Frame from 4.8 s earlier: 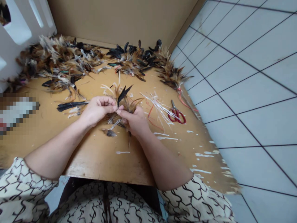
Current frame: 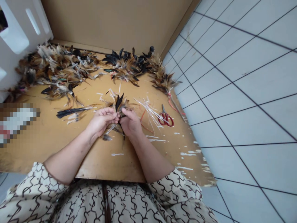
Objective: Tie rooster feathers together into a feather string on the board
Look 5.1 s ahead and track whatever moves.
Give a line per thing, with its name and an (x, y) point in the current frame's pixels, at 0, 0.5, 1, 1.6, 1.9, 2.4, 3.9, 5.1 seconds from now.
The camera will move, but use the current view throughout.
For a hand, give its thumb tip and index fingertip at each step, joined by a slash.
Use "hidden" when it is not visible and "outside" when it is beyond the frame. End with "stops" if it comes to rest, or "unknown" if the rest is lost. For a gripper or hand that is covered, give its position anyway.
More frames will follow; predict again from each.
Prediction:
bunch of brown and black rooster feathers: (119, 107) (116, 105) (119, 108) (114, 105) (116, 106) (119, 109) (110, 103) (116, 107)
left hand: (121, 115)/(116, 114) (119, 113)/(114, 113) (118, 114)/(115, 114) (115, 112)/(112, 114) (118, 111)/(114, 114) (122, 115)/(117, 117) (113, 106)/(107, 107) (115, 110)/(112, 113)
right hand: (120, 107)/(120, 111) (117, 108)/(120, 112) (117, 109)/(122, 115) (120, 104)/(119, 109) (119, 106)/(121, 110) (115, 110)/(119, 113) (113, 111)/(114, 114) (112, 113)/(118, 115)

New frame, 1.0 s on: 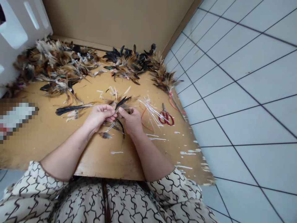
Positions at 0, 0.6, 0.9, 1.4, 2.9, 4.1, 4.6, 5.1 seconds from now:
bunch of brown and black rooster feathers: (119, 105) (115, 103) (116, 104) (119, 107) (111, 100) (117, 104) (118, 105) (119, 109)
left hand: (118, 112)/(115, 111) (116, 110)/(113, 112) (118, 109)/(114, 112) (122, 113)/(117, 115) (113, 103)/(108, 105) (115, 108)/(112, 110) (117, 109)/(113, 111) (113, 111)/(113, 112)
right hand: (117, 107)/(122, 113) (121, 102)/(120, 107) (120, 104)/(121, 108) (115, 108)/(119, 111) (113, 109)/(115, 112) (112, 111)/(118, 113) (115, 109)/(118, 110) (116, 109)/(119, 111)

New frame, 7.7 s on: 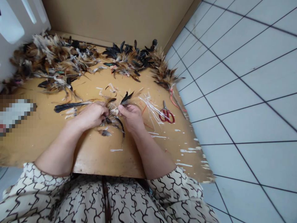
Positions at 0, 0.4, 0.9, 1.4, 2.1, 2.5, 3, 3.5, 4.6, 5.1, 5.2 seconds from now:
left hand: (101, 115)/(107, 118) (108, 105)/(106, 105) (118, 112)/(113, 110) (116, 111)/(112, 111) (114, 106)/(111, 101) (114, 107)/(112, 101) (117, 107)/(113, 101) (121, 108)/(117, 112) (121, 112)/(117, 115) stops

